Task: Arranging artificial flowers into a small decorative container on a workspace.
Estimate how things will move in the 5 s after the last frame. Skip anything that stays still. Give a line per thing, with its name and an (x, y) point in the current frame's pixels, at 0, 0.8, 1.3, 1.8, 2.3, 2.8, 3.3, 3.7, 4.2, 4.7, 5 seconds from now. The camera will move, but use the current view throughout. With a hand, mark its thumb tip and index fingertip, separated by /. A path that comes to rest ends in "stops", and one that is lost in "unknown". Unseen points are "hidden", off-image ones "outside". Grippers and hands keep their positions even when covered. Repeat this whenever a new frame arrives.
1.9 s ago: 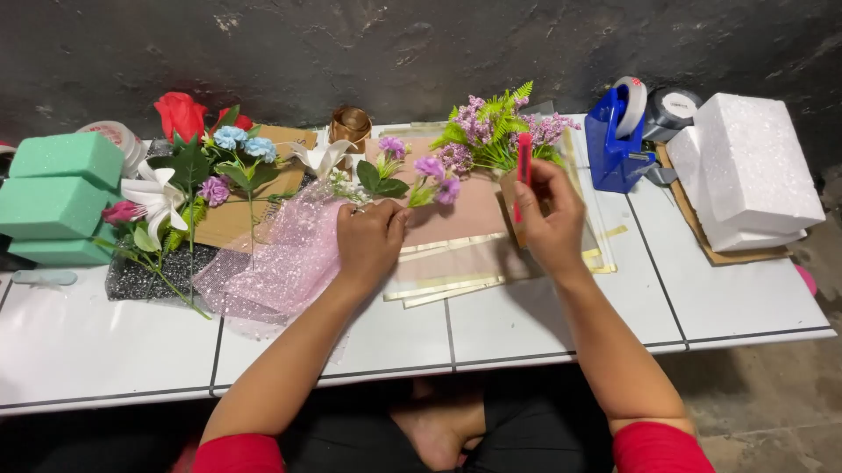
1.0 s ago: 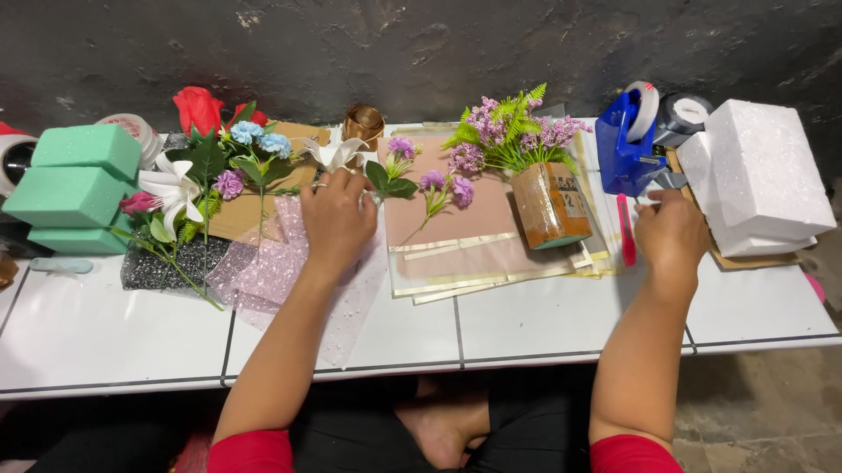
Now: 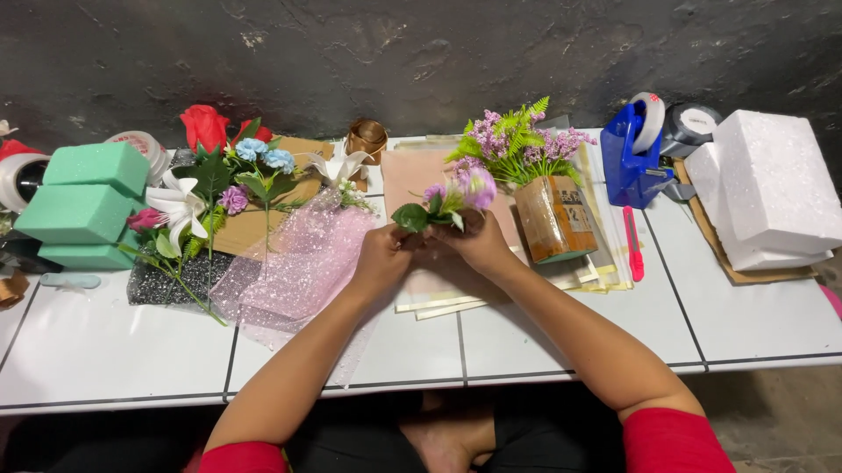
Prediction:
long purple flower stem with leaves: (450, 204) (489, 163) (438, 201) (428, 206) (431, 205) (432, 206) (424, 211) (437, 203) stops
purple two-blossom flower sprig: (233, 201) (233, 201) (233, 201) (233, 201) (245, 181) (221, 127) (316, 147) (408, 172) (446, 150) (409, 180) (417, 188)
dark green leaf sprig: hidden hidden hidden hidden hidden (235, 184) (318, 187) (417, 203) (439, 189) (436, 200) (441, 208)
left hand: (424, 240)/(427, 244) (351, 188)/(361, 184) (283, 208)/(277, 196) (217, 211)/(216, 204) (236, 186)/(224, 187) (182, 106)/(185, 120) (279, 132)/(288, 132) (377, 158)/(380, 161) (404, 183)/(408, 185) (422, 235)/(419, 197) (436, 226)/(423, 197)
right hand: (416, 229)/(432, 220) (461, 190)/(464, 196) (436, 234)/(443, 232) (431, 236)/(442, 228) (432, 235)/(443, 230) (435, 230)/(446, 235) (423, 215)/(420, 209) (421, 250)/(419, 232) (441, 212)/(437, 213) (434, 224)/(439, 224) (424, 232)/(436, 232)

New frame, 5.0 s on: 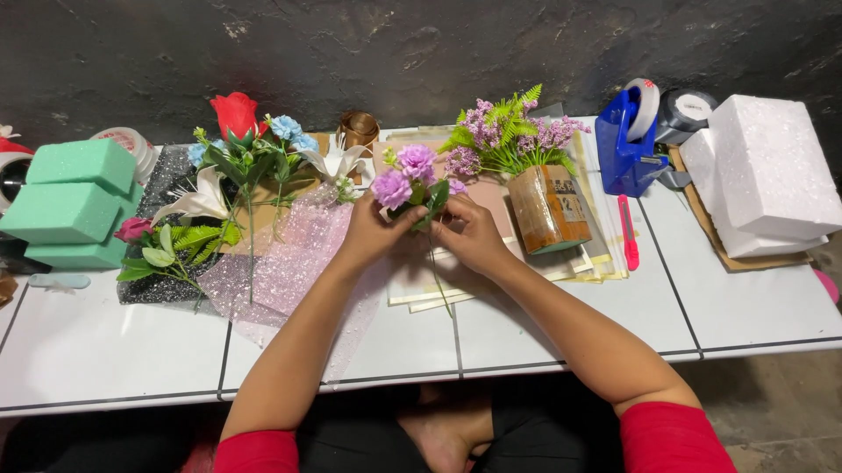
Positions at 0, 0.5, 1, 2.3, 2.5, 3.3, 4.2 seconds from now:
purple two-blossom flower sprig: (405, 180) (369, 162) (360, 150) (346, 151) (315, 150) (395, 146) (448, 173)
dark green leaf sprig: (432, 200) (418, 199) (419, 196) hidden hidden (359, 191) (359, 191)
left hand: (427, 218)/(414, 189) (412, 190)/(415, 191) (397, 170)/(405, 176) (386, 170)/(389, 179) (349, 168)/(354, 178) (399, 185)/(401, 192) (439, 224)/(442, 222)
right hand: (414, 224)/(427, 225) (418, 219)/(430, 222) (425, 214)/(429, 223) (420, 223)/(424, 213) (431, 231)/(428, 217) (399, 183)/(397, 170) (447, 194)/(456, 193)

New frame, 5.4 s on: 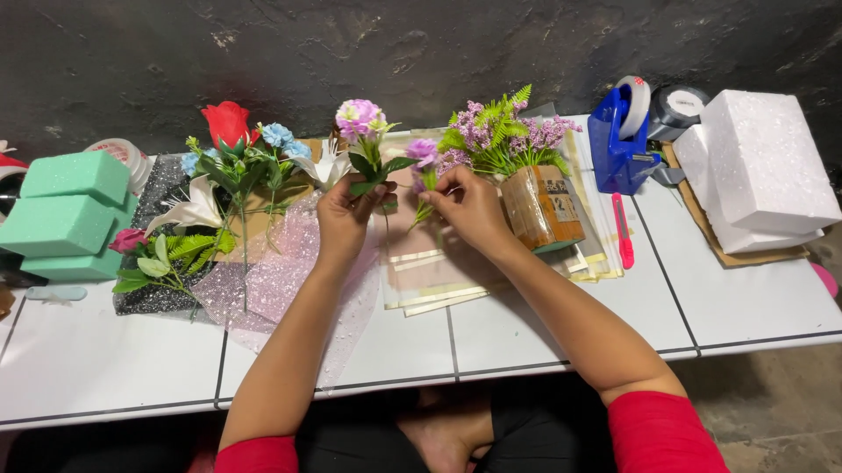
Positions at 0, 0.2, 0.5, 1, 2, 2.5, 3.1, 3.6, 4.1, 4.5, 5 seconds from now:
long purple flower stem with leaves: (364, 145) (356, 140) (344, 135) (361, 150) (370, 162) (408, 161) (434, 181) (471, 147) (497, 135) (467, 162) (525, 136)
purple two-blossom flower sprig: (424, 164) (409, 187) (395, 180) stops
left hand: (387, 184)/(386, 182) (387, 185)/(384, 181) (376, 181)/(378, 180) (388, 186)/(388, 189) (399, 202)/(402, 194) (401, 202)/(405, 222) (420, 212)/(410, 232) (411, 213)/(410, 234) (405, 208)/(402, 227) (407, 221)/(404, 226) (406, 207)/(393, 221)
right hand: (423, 202)/(436, 192) (417, 202)/(420, 199) (394, 231)/(394, 227) (399, 222)/(396, 219) (399, 232)/(406, 231) (440, 196)/(435, 181) (419, 218)/(425, 195) (462, 162)/(453, 168) (477, 150)/(473, 152) (424, 189)/(437, 179) (491, 147)/(487, 151)

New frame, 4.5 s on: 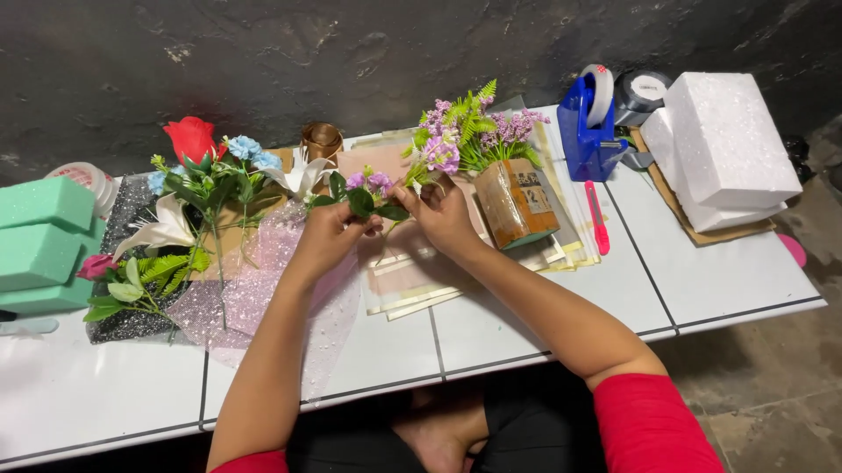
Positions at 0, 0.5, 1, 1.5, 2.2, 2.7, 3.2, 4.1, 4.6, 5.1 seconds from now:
long purple flower stem with leaves: (428, 164) (483, 133) (485, 118) (422, 99) (411, 128) (429, 110) (411, 123) (499, 161) (499, 167) (474, 161)
left hand: (378, 227)/(376, 232) (374, 213)/(363, 228) (432, 242)/(422, 263) (393, 220)/(395, 247) (409, 227)/(407, 254) (403, 217)/(406, 232) (410, 230)/(402, 252) (388, 211)/(380, 203) (390, 206)/(367, 200) (343, 182)/(346, 183)
right hand: (391, 193)/(405, 182) (453, 146)/(450, 151) (477, 140)/(467, 145) (409, 180)/(396, 182) (400, 183)/(393, 184) (409, 170)/(400, 172) (399, 177)/(390, 180) (403, 177)/(400, 186) (396, 186)/(398, 192) (385, 199)/(390, 199)

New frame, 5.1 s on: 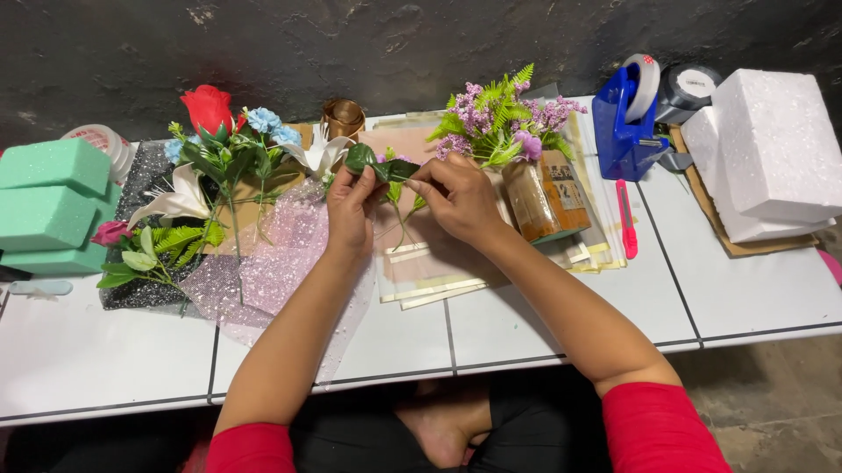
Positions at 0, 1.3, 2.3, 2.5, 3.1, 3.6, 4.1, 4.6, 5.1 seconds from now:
long purple flower stem with leaves: (510, 150) (539, 150) (521, 149) (498, 148) (445, 119) (458, 140) (446, 148) (335, 112) (338, 117)
left hand: (369, 162)/(372, 163) (402, 190)/(400, 194) (402, 192)/(402, 202) (411, 201)/(413, 207) (391, 185)/(397, 192) (429, 202)/(426, 208) (425, 200)/(437, 201) (365, 163)/(373, 154) (359, 157)/(371, 158)
right hand: (413, 184)/(418, 184) (427, 183)/(424, 175) (433, 177)/(435, 174) (419, 193)/(424, 192) (466, 158)/(467, 158) (433, 159)/(443, 168) (430, 171)/(435, 180) (382, 212)/(385, 214) (389, 220)/(389, 221)

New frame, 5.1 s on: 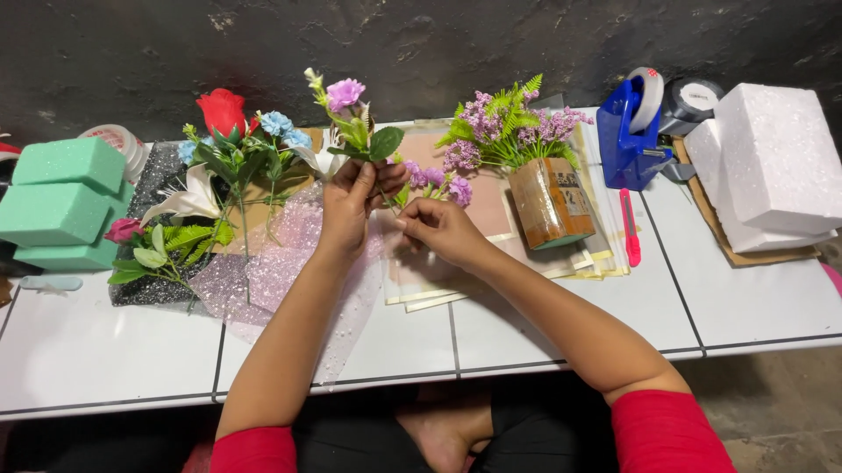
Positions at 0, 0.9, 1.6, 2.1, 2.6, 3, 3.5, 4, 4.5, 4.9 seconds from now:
long purple flower stem with leaves: (351, 121) (369, 148) (460, 233) (329, 132) (351, 165) (441, 219) (337, 144) (369, 163) (373, 156) (361, 145)
left hand: (370, 160)/(382, 161) (394, 178)/(404, 175) (435, 214)/(450, 214) (366, 168)/(376, 160) (392, 184)/(403, 180) (419, 218)/(418, 222) (380, 172)/(384, 164) (413, 197)/(389, 180) (404, 189)/(403, 192) (399, 185)/(403, 186)
right hand: (398, 223)/(397, 223) (411, 208)/(412, 212) (419, 220)/(419, 211) (406, 204)/(402, 203) (411, 208)/(408, 212) (416, 204)/(407, 197) (408, 200)/(400, 205) (422, 201)/(409, 200) (421, 194)/(411, 194) (427, 200)/(415, 200)

